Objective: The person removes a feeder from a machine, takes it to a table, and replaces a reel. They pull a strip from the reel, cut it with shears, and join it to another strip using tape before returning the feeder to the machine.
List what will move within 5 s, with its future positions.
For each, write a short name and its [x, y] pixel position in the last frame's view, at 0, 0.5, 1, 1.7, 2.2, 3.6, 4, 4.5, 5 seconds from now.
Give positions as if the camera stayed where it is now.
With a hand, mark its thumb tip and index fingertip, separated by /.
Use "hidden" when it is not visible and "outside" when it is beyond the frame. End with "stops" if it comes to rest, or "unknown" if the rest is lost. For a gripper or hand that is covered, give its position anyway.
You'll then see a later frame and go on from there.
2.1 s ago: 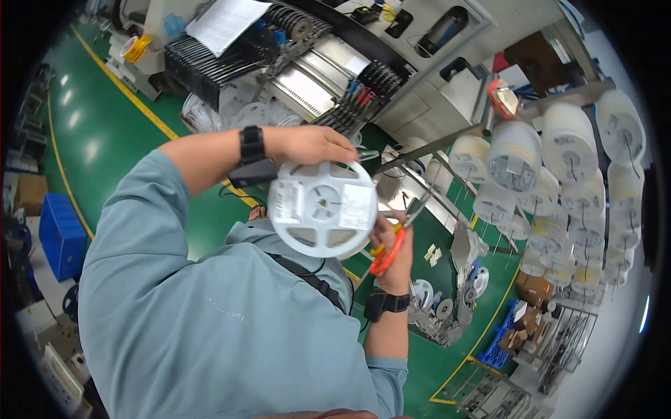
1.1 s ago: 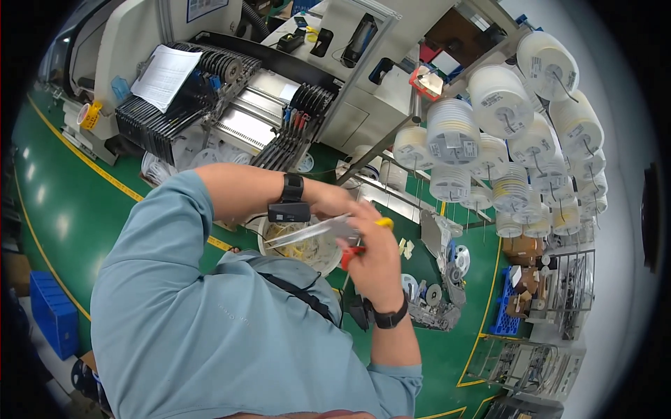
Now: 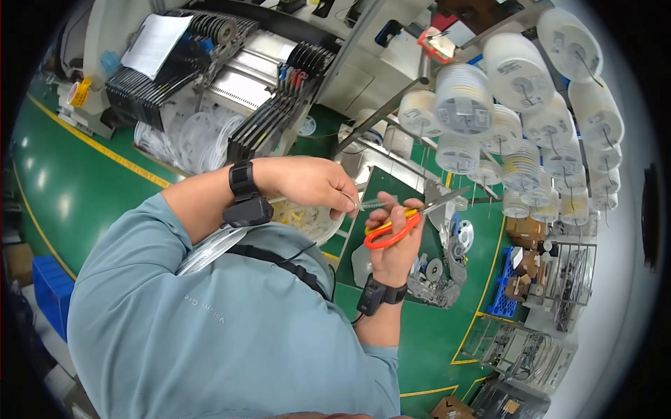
white plastic component reel: [213, 249] [189, 258] [188, 259] [193, 258] [191, 261] [198, 260] [198, 262] [195, 267] [190, 269]
red and yellow scissors: [409, 221] [412, 212] [381, 241] [357, 251] [350, 240] [355, 237] [354, 239] [348, 239] [335, 242]
clear carrier tape strip: [369, 204] [344, 199] [342, 185] [355, 182] [353, 182] [359, 182] [360, 185] [354, 187] [341, 184]
left hand: [352, 208]/[350, 214] [314, 198]/[317, 201] [328, 185]/[329, 185] [339, 185]/[342, 183] [335, 185]/[340, 183] [342, 182]/[345, 185] [343, 185]/[345, 187] [338, 186]/[337, 188] [325, 189]/[326, 192]
right hand: [397, 206]/[408, 200] [385, 193]/[409, 188] [356, 229]/[382, 207] [328, 250]/[351, 222] [325, 240]/[350, 216] [326, 238]/[349, 215] [325, 241]/[348, 218] [319, 242]/[341, 221] [307, 242]/[326, 224]

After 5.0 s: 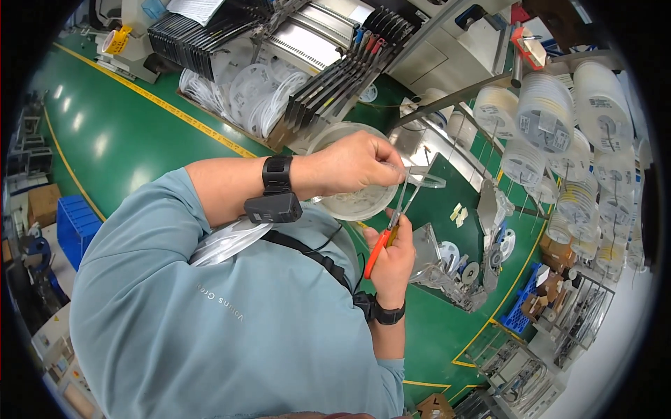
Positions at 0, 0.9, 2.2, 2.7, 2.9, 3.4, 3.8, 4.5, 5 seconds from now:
white plastic component reel: [230, 243] [239, 232] [250, 236] [257, 238] [260, 243] [277, 306] [299, 321] [283, 304] [251, 208]
red and yellow scissors: [390, 230] [412, 231] [417, 229] [425, 235] [433, 222] [438, 190] stops
clear carrier tape strip: [417, 178] [382, 183] [422, 181] [427, 192] [418, 193] [363, 214] [377, 230] [386, 230] [402, 213]
yellow splice tape piece: [460, 220] [460, 220] [460, 220] [460, 220] [460, 220] [460, 220] [458, 217] [467, 226] [425, 233]
left hand: [399, 180]/[398, 182] [389, 178]/[382, 182] [419, 182]/[417, 184] [424, 192]/[421, 197] [421, 189]/[416, 194] [378, 193]/[374, 196] [392, 208]/[387, 210] [399, 222]/[403, 225] [411, 224]/[410, 217]
right hand: [365, 229]/[387, 213] [391, 231]/[406, 219] [389, 222]/[416, 206] [395, 226]/[414, 213] [413, 214]/[426, 208] [433, 192]/[438, 189] [449, 214]/[453, 218] [457, 220]/[460, 219] [418, 238]/[429, 231]

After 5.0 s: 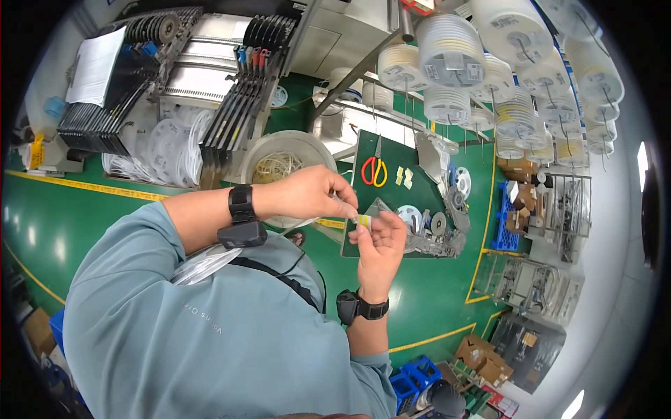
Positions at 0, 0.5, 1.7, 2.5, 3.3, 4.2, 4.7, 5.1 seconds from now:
white plastic component reel: [206, 265] [158, 259] [153, 266] [157, 280] [161, 281] [157, 279] [144, 272] [142, 268]
clear carrier tape strip: [338, 209] [283, 187] [278, 196] [276, 183] [276, 181] [276, 185] [268, 184] [266, 181]
yellow splice tape piece: [364, 221] [278, 185] [268, 201] [255, 178] [251, 179] stops
left hand: [350, 216]/[348, 209] [290, 198]/[290, 195] [275, 189]/[284, 189] [266, 183]/[277, 181] [266, 183]/[275, 184] stops
right hand: [363, 224]/[371, 214] [303, 194]/[308, 185] [298, 204]/[302, 195] [286, 181]/[294, 174] [285, 183]/[293, 176] [283, 185]/[291, 177] [275, 184]/[285, 172] [271, 184]/[275, 179]

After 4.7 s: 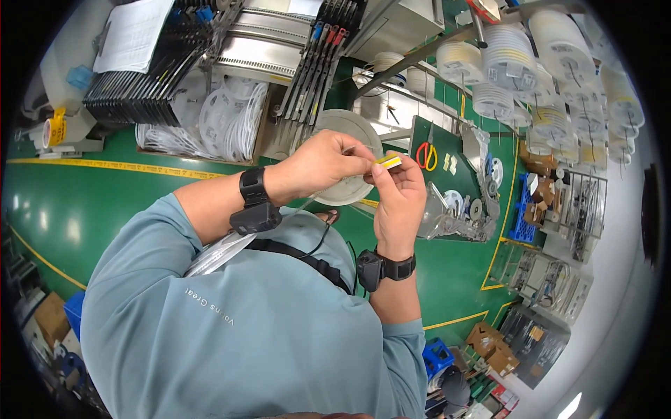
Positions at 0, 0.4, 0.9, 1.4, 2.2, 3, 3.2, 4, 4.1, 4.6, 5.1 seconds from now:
white plastic component reel: [220, 255] [220, 250] [227, 248] [229, 245] [233, 245] [232, 244] [232, 244] [233, 246] [234, 246] [233, 242] [241, 260]
clear carrier tape strip: [373, 164] [370, 161] [376, 167] [386, 166] [388, 165] [385, 168] [385, 167] [393, 168] [394, 168] [388, 183] [393, 196]
yellow splice tape piece: [389, 162] [389, 162] [387, 170] [394, 166] [398, 170] [391, 174] [391, 174] [405, 170] [406, 170] [413, 178] [418, 181]
left hand: [372, 165]/[374, 169] [372, 165]/[374, 167] [375, 168]/[378, 171] [384, 170]/[383, 173] [387, 166]/[391, 169] [388, 169]/[394, 171] [388, 168]/[394, 171] [386, 170]/[392, 172] [386, 171]/[392, 170] [383, 169]/[395, 168] [382, 172]/[404, 175]
right hand: [382, 165]/[389, 155] [378, 164]/[378, 160] [397, 163]/[389, 163] [399, 168]/[391, 169] [396, 175]/[398, 169] [396, 183]/[397, 175] [396, 181]/[399, 173] [404, 171]/[406, 166] [404, 171]/[407, 166] [408, 177]/[408, 171] [416, 182]/[415, 173]

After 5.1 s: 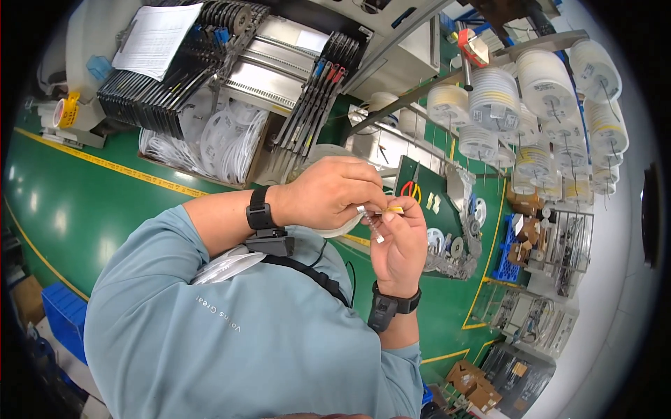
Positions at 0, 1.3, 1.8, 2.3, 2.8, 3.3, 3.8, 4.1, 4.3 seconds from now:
white plastic component reel: [228, 268] [345, 333] [348, 334] [334, 337] [312, 343] [221, 306] [155, 260] [150, 255] [152, 253]
clear carrier tape strip: [371, 223] [437, 274] [439, 275] [430, 263] [401, 248] [345, 231] [325, 204] [315, 200] [304, 209]
yellow splice tape piece: [394, 211] [442, 269] [444, 272] [433, 268] [407, 252] [360, 243] [293, 229] [287, 237] [288, 231]
left hand: [362, 202]/[381, 205] [439, 267]/[442, 264] [442, 271]/[445, 268] [433, 264]/[433, 261] [403, 249]/[406, 248] [351, 242]/[349, 241] [286, 227]/[289, 226] [279, 230]/[279, 235] [279, 225]/[279, 228]
right hand: [393, 211]/[392, 204] [444, 272]/[452, 271] unknown

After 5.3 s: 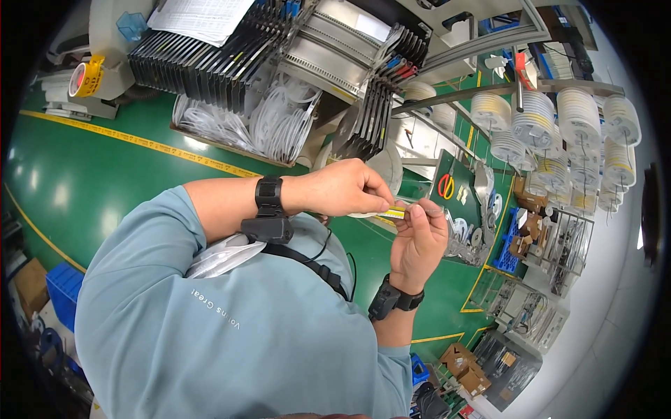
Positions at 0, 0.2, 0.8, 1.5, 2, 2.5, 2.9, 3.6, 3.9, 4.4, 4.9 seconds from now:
white plastic component reel: [224, 258] [223, 262] [222, 263] [225, 264] [226, 265] [228, 264] [243, 268] [269, 274] [297, 284] [326, 297] [327, 301]
clear carrier tape strip: [404, 203] [399, 203] [396, 203] [396, 203] [397, 202] [398, 202] [402, 203] [426, 202] [440, 205] [452, 207] [450, 209]
yellow splice tape piece: [394, 213] [391, 212] [388, 214] [389, 214] [388, 213] [390, 213] [393, 213] [418, 211] [433, 213] [442, 215] [439, 217]
right hand: [418, 209]/[423, 200] [414, 207]/[418, 199] [409, 208]/[413, 201] [408, 208]/[410, 202] [407, 206]/[410, 201] [410, 206]/[412, 201] [412, 208]/[415, 202] [436, 205]/[435, 198] [451, 208]/[447, 199] [453, 212]/[452, 205] [449, 210]/[450, 204]

